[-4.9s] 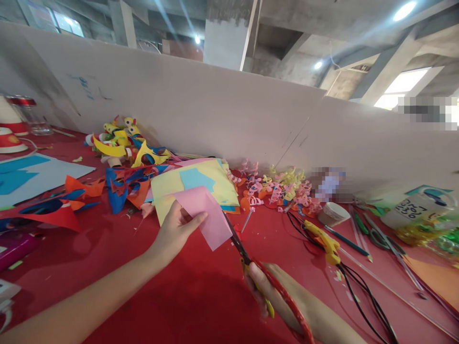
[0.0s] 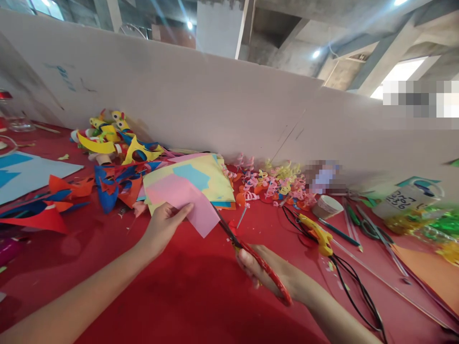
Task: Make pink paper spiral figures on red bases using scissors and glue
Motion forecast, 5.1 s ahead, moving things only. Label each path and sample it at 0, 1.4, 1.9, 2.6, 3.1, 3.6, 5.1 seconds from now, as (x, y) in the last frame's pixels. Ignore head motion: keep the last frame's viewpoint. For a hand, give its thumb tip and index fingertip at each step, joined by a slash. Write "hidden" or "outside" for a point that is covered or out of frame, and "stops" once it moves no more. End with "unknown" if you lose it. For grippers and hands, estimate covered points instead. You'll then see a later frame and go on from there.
pink paper sheet: (185, 199) (188, 204) (188, 204) (187, 203) (186, 202) (188, 203) (195, 213)
left hand: (194, 206)/(190, 215) (195, 211)/(184, 224) (195, 211)/(185, 224) (195, 209)/(177, 225) (195, 208)/(185, 219) (187, 198)/(180, 193) (203, 215)/(192, 202)

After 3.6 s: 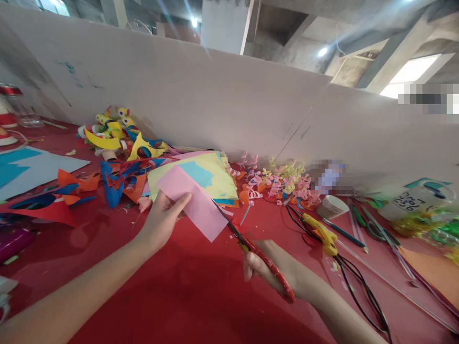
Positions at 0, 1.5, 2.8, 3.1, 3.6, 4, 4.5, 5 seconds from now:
pink paper sheet: (192, 199) (199, 208) (203, 213) (201, 210) (195, 204) stops
left hand: (192, 193)/(185, 188) (207, 211)/(196, 198) (208, 214)/(200, 198) (192, 193)/(190, 186) (203, 206)/(194, 196) (203, 206)/(195, 195) (203, 206)/(194, 194) (195, 198)/(191, 193)

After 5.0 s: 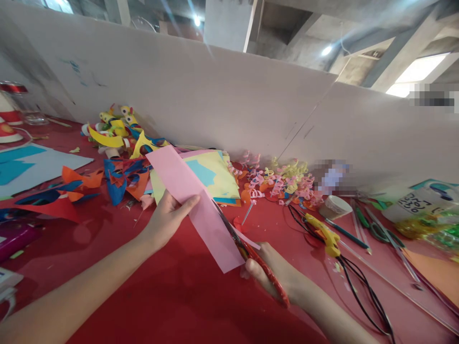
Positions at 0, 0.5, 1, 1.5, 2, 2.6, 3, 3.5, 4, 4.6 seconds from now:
pink paper sheet: (196, 204) (201, 209) (201, 207) (201, 211) (206, 218) (207, 222) (208, 224) (208, 228) (212, 234) (213, 235)
thin pink paper strip: (247, 240) (252, 244) (251, 243) (252, 244) (260, 252) (262, 250) (263, 251) (254, 250) (258, 250) (259, 248)
left hand: (198, 196)/(193, 191) (205, 203)/(199, 199) (205, 203)/(198, 197) (197, 197)/(195, 191) (205, 207)/(200, 205) (209, 208)/(201, 213) (209, 208)/(205, 204) (201, 201)/(201, 208) (209, 210)/(205, 211) (211, 210)/(206, 208)
right hand: (244, 265)/(245, 274) (245, 260)/(242, 268) (246, 259)/(231, 260) (241, 260)/(236, 264) (240, 267)/(246, 273) (245, 265)/(250, 270) (244, 266)/(254, 269) (242, 273)/(249, 272) (246, 269)/(242, 272) (244, 264)/(236, 265)

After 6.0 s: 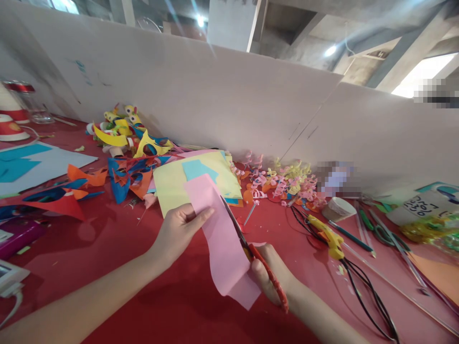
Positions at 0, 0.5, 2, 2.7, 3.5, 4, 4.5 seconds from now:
pink paper sheet: (221, 241) (215, 245) (222, 266) (222, 269) (224, 271) (217, 271) (161, 209)
scissors with red and yellow handles: (251, 252) (247, 255) hidden (248, 262) (246, 262) (246, 257) (242, 265)
thin pink paper strip: (258, 245) hidden (257, 312) (252, 308) (253, 313) (245, 313) (222, 229)
left hand: (213, 210)/(207, 224) (203, 200)/(207, 207) (211, 211)/(211, 218) (219, 221)/(216, 234) (219, 222)/(218, 234) (220, 223)/(220, 230) (156, 180)/(159, 179)

